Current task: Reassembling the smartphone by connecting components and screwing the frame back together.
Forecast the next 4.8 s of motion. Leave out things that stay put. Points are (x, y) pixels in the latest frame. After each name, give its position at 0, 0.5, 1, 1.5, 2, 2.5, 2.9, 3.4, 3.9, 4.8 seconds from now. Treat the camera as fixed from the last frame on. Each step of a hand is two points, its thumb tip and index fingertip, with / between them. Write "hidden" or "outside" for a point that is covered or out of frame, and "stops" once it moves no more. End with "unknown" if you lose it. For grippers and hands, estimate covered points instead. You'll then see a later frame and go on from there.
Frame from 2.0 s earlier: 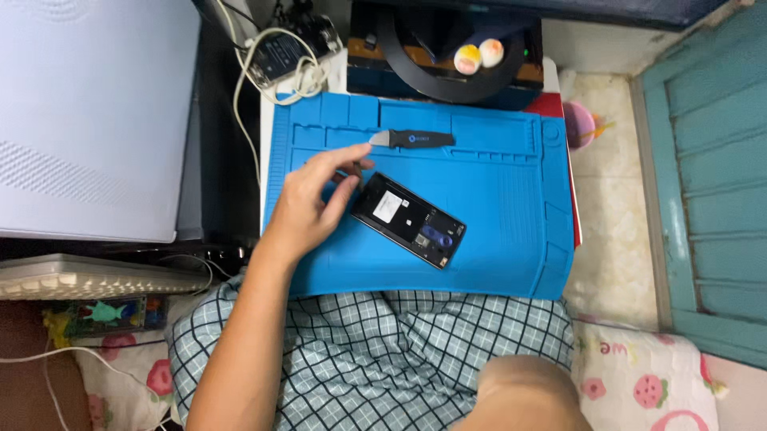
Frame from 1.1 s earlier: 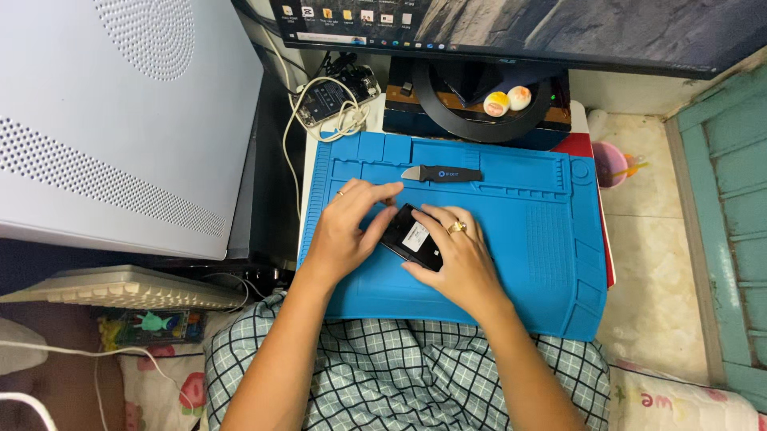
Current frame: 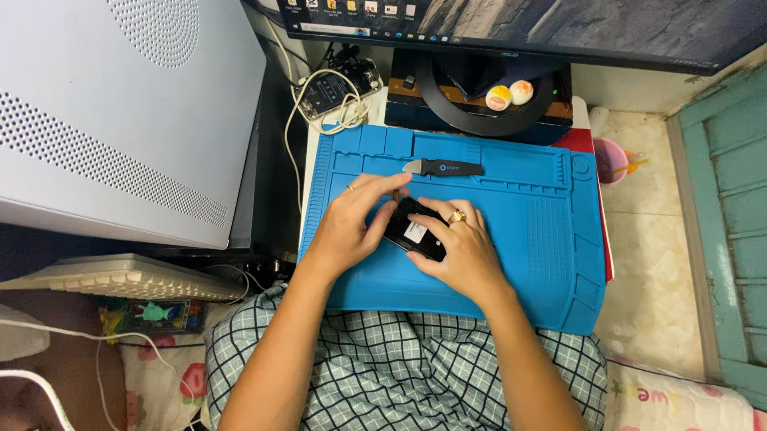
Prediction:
bronze precision screwdriver: (399, 193) (394, 193) (343, 164) (322, 162) (303, 157) (371, 178) (376, 183) (399, 197) (397, 195) (391, 196)
left hand: (396, 199)/(414, 178) (398, 206)/(408, 173) (355, 173)/(335, 137) (332, 162)/(327, 157) (313, 157)/(307, 150) (381, 191)/(369, 150) (386, 195)/(374, 156) (397, 209)/(409, 180) (396, 202)/(408, 184) (394, 201)/(403, 185)

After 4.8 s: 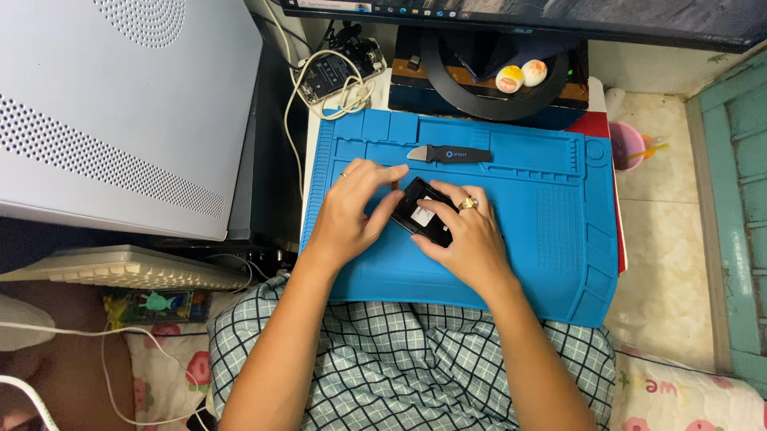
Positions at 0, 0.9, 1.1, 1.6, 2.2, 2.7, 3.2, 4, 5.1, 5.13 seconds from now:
bronze precision screwdriver: (395, 186) (398, 185) (398, 184) (395, 186) (395, 185) (395, 184) (395, 184) (396, 178) (330, 152) (329, 153)
left hand: (398, 190)/(408, 174) (401, 190)/(410, 177) (397, 187)/(411, 174) (398, 189)/(407, 174) (396, 187)/(405, 173) (396, 187)/(407, 173) (395, 186)/(408, 171) (397, 195)/(404, 157) (343, 159)/(335, 152) (343, 159)/(335, 152)

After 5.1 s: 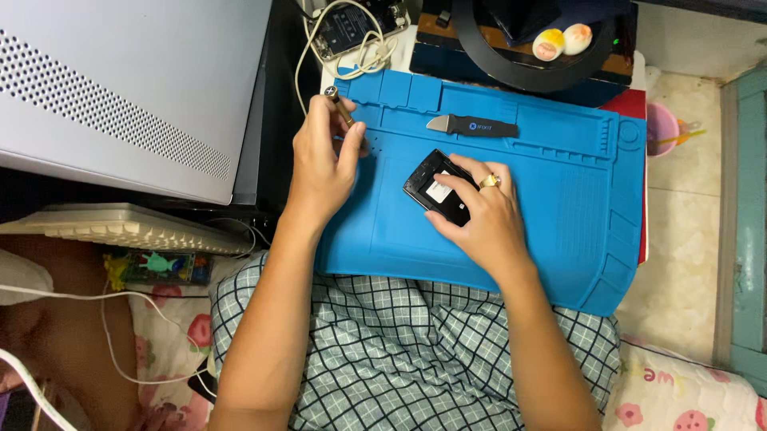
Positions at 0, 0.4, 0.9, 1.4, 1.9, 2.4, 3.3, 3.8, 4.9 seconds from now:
bronze precision screwdriver: (345, 114) (349, 118) (346, 116) (341, 114) (351, 117) (357, 120) (361, 122) (368, 125) (402, 142)
left hand: (360, 122)/(352, 113) (361, 120)/(355, 113) (358, 120)/(354, 111) (354, 116)/(347, 105) (364, 122)/(359, 108) (368, 123)/(365, 109) (376, 126)/(370, 111) (381, 131)/(373, 107) (404, 163)/(415, 119)

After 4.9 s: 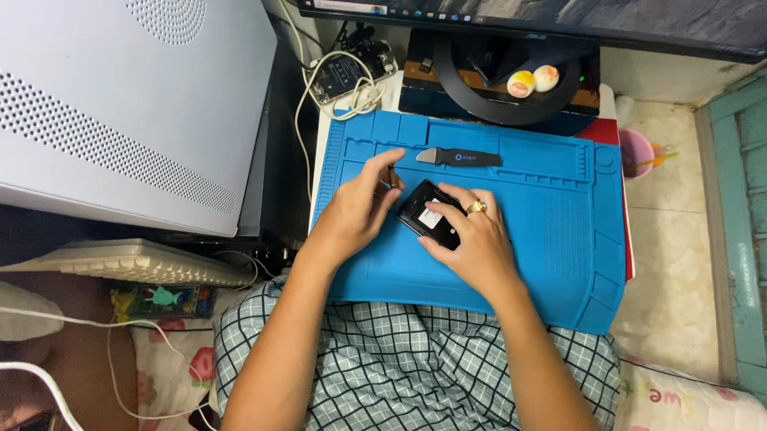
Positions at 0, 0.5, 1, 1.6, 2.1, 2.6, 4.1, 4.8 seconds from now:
left hand: (395, 194)/(402, 154) (404, 194)/(413, 170) (401, 187)/(413, 170) (400, 185)/(414, 169) (397, 184)/(414, 172) (400, 188)/(411, 174) (404, 193)/(412, 171) (395, 190)/(392, 145)

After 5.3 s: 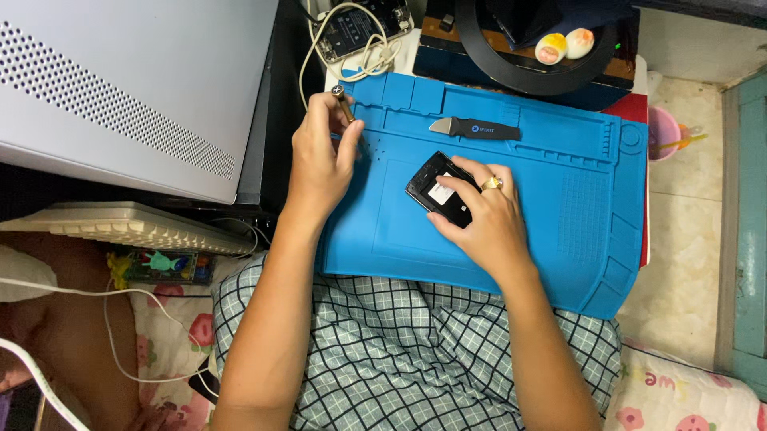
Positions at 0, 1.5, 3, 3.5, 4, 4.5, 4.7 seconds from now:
bronze precision screwdriver: (348, 113) (390, 134) (401, 141) stops
left hand: (357, 120)/(346, 106) (402, 144)/(390, 134) (409, 153)/(407, 145) stops

